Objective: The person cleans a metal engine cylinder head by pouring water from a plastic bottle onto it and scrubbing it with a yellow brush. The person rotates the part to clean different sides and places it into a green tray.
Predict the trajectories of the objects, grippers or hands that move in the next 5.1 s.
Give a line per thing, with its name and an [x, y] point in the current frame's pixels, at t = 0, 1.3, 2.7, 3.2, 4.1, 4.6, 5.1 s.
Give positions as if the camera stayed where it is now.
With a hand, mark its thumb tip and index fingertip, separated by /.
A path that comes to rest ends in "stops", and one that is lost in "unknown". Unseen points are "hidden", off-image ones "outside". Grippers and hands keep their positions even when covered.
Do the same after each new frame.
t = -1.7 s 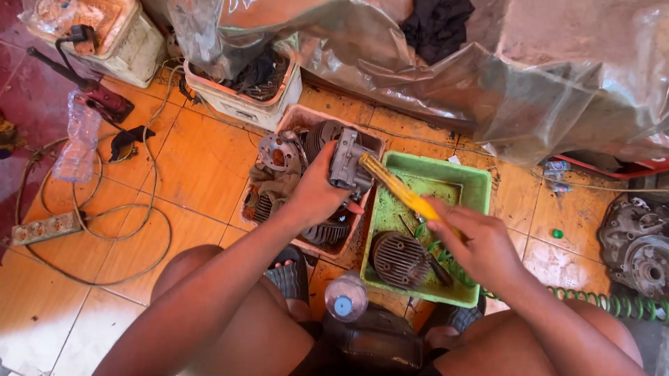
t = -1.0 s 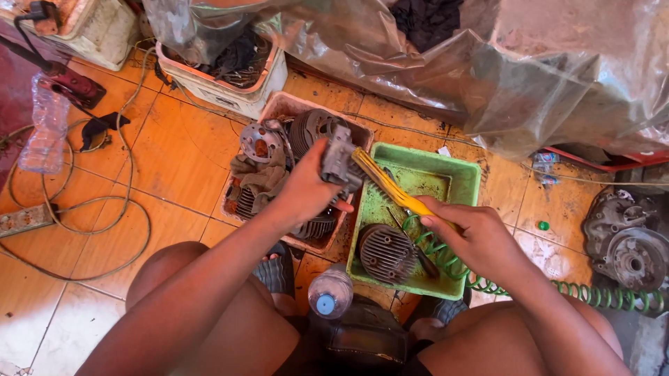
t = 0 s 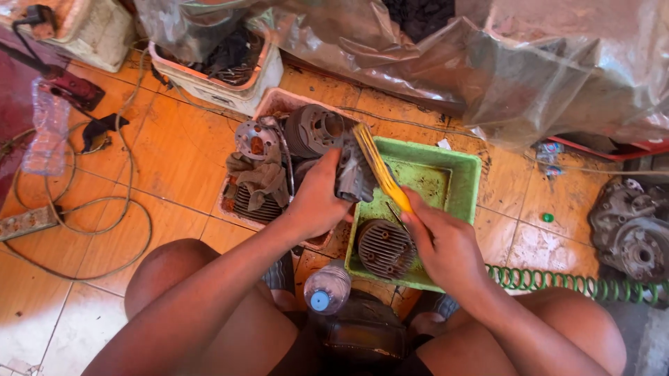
grey metal carburetor-like engine part: [355, 173] [351, 169] [356, 172] [347, 169] [334, 166] [332, 173] [340, 175]
yellow scrub brush: [388, 180] [383, 165] [395, 194] [396, 199] [394, 200] [381, 197] [378, 186]
left hand: [353, 194]/[354, 157] [349, 196]/[345, 165] [356, 194]/[350, 162] [353, 193]/[342, 165] [341, 188]/[333, 165] [341, 195]/[331, 171] [338, 195]/[337, 165]
right hand: [406, 218]/[405, 193] [400, 201]/[400, 179] [421, 235]/[415, 217] [423, 232]/[419, 212] [421, 232]/[414, 213] [405, 225]/[398, 210] [395, 214]/[392, 196]

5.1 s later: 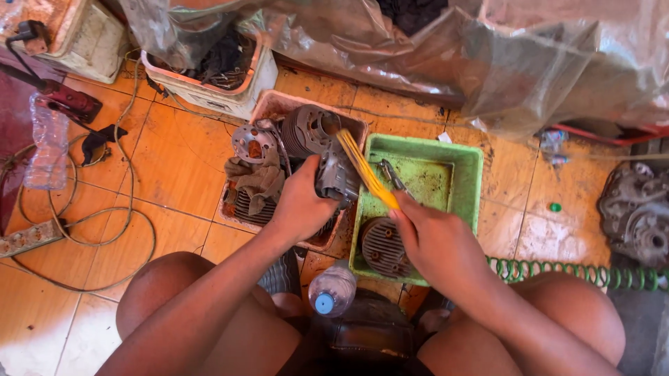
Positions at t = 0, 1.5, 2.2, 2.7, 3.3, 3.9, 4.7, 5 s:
grey metal carburetor-like engine part: [338, 175] [316, 148] [276, 145] [286, 149] [309, 156] [314, 154] [333, 176] [334, 180]
yellow scrub brush: [376, 185] [372, 230] [373, 208] [423, 194] [388, 209] [365, 246] [405, 207] [404, 210]
left hand: [337, 195]/[334, 165] [311, 152]/[304, 147] [260, 135]/[265, 124] [271, 137]/[279, 131] [286, 146]/[305, 128] [298, 148]/[317, 135] [335, 168]/[316, 148] [331, 169]/[315, 151]
right hand: [396, 212]/[392, 195] [375, 264]/[379, 266] [391, 240]/[387, 233] [436, 207]/[421, 251] [400, 242]/[401, 257] [381, 282]/[380, 293] [443, 221]/[429, 190] [441, 227]/[428, 200]

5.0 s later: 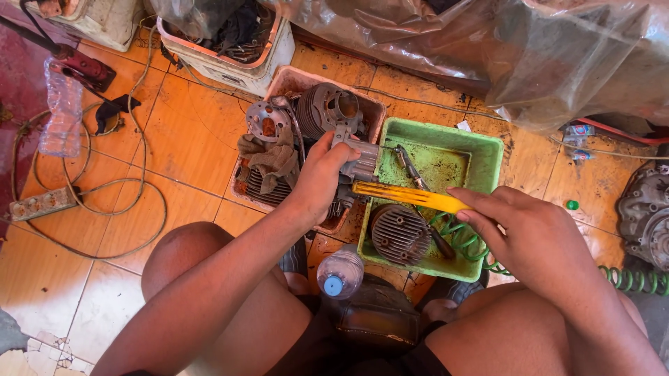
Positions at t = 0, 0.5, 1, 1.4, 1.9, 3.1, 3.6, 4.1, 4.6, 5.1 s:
grey metal carburetor-like engine part: [354, 164] [333, 136] [361, 144] [361, 140] [350, 137] [335, 137] [328, 163] [354, 166] [378, 171] [363, 161]
yellow scrub brush: [425, 198] [440, 170] [400, 192] [406, 181] [400, 182] [400, 158] [389, 198] [398, 192] [412, 161] [413, 180]
left hand: [354, 152]/[335, 132] [308, 119]/[331, 114] [332, 131]/[363, 114] [326, 122]/[337, 93] [342, 158]/[349, 149] [337, 176]/[319, 112] [322, 178]/[309, 144] [346, 173]/[337, 149] [369, 174]/[373, 155] [351, 185]/[348, 144]
right hand: [464, 218]/[452, 190] [474, 213]/[450, 208] [407, 220]/[392, 239] [411, 219]/[403, 235] [418, 227]/[412, 238] [425, 209]/[404, 195] [413, 245]/[406, 203] [414, 245]/[410, 203] [430, 213]/[423, 172] [439, 222]/[424, 179]

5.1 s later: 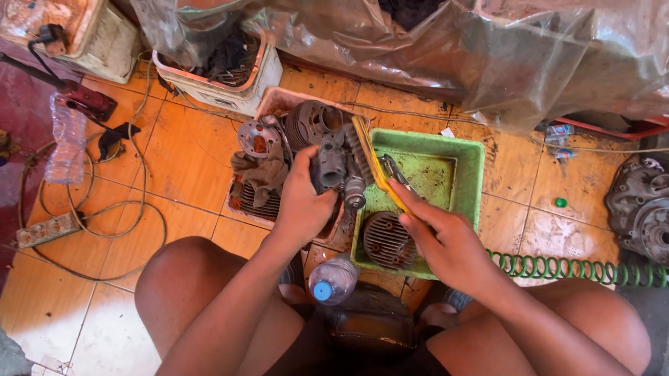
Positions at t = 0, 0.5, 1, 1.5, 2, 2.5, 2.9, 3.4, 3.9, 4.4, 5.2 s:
grey metal carburetor-like engine part: [339, 167] [332, 181] [324, 178] [332, 182] [345, 186] [317, 179] [297, 167] [315, 184] [322, 186] [322, 187] [308, 186]
yellow scrub brush: [380, 180] [378, 203] [374, 219] [377, 211] [383, 203] [369, 205] [364, 222] [368, 217] [370, 216] [363, 223] [359, 218]
left hand: [329, 189]/[324, 152] [332, 181]/[343, 177] [322, 180]/[336, 176] [329, 186]/[341, 174] [340, 190]/[347, 174] [294, 183]/[320, 164] [274, 179]/[290, 132] [291, 171]/[314, 164] [297, 167]/[320, 169] [299, 167]/[312, 172] [283, 165]/[308, 149]
right hand: [407, 217]/[390, 178] [406, 244]/[399, 211] [398, 259]/[391, 223] [394, 258]/[392, 217] [394, 247]/[394, 207] [386, 251]/[382, 210] [381, 269]/[377, 227] [385, 264]/[377, 222] [391, 259]/[377, 217] [372, 272]/[371, 228] [376, 261]/[375, 225]

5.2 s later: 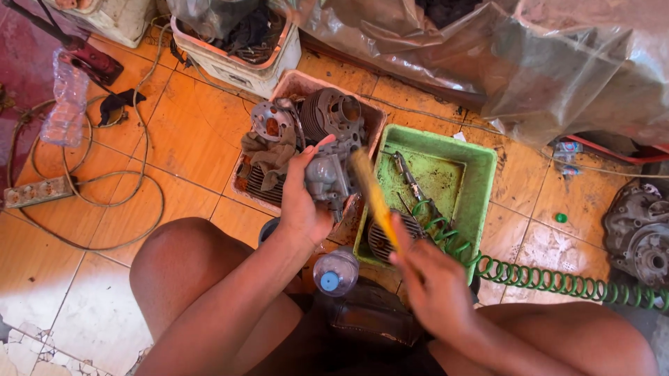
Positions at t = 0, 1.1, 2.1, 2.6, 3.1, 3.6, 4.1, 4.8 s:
grey metal carburetor-like engine part: [331, 175] [335, 174] [339, 157] [347, 174] [359, 183] [353, 182] [342, 177] [347, 174]
yellow scrub brush: [382, 214] [396, 218] [383, 227] [385, 214] [391, 203] [377, 230] [399, 198] [432, 186]
left hand: [309, 151]/[334, 138] [314, 149]/[342, 137] [315, 138]/[338, 123] [327, 153]/[349, 144] [341, 162]/[358, 154] [336, 157]/[352, 155] [319, 151]/[339, 144] [324, 145]/[333, 169]
right hand: [394, 259]/[397, 223] [407, 267]/[413, 232] [394, 276]/[397, 238] [386, 261]/[398, 219] [383, 250]/[396, 204] [370, 281]/[382, 230] [422, 241]/[415, 202] [481, 222]/[449, 189]

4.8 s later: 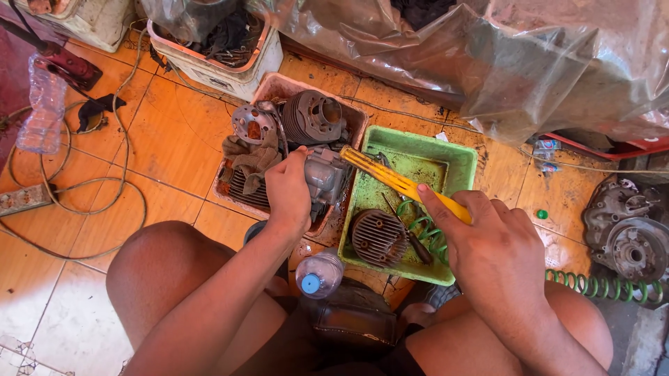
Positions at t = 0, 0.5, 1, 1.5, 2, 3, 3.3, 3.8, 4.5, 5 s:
grey metal carburetor-like engine part: [325, 176] [329, 181] [324, 177] [328, 184] [323, 190] [339, 196] [331, 190] [328, 195] [356, 230] [354, 205]
yellow scrub brush: [408, 187] [392, 191] [384, 193] [388, 204] [433, 196] [387, 203] [402, 217] [391, 222] [398, 233] [372, 191]
left hand: [302, 148]/[310, 172] [315, 159]/[316, 187] [308, 154]/[321, 164] [305, 165]/[307, 179] [300, 160]/[307, 178] [317, 178]/[336, 182] [306, 170]/[324, 178] [303, 170]/[313, 187] [316, 204]/[339, 205] [331, 177]/[348, 187]
right hand: [455, 222]/[423, 189] [431, 224]/[401, 198] [425, 234]/[393, 201] [429, 258]/[402, 212] [473, 250]/[455, 213] [417, 247]/[401, 210] [434, 269]/[417, 229] [424, 286]/[406, 240] [419, 291]/[420, 249] [392, 239]/[390, 204]

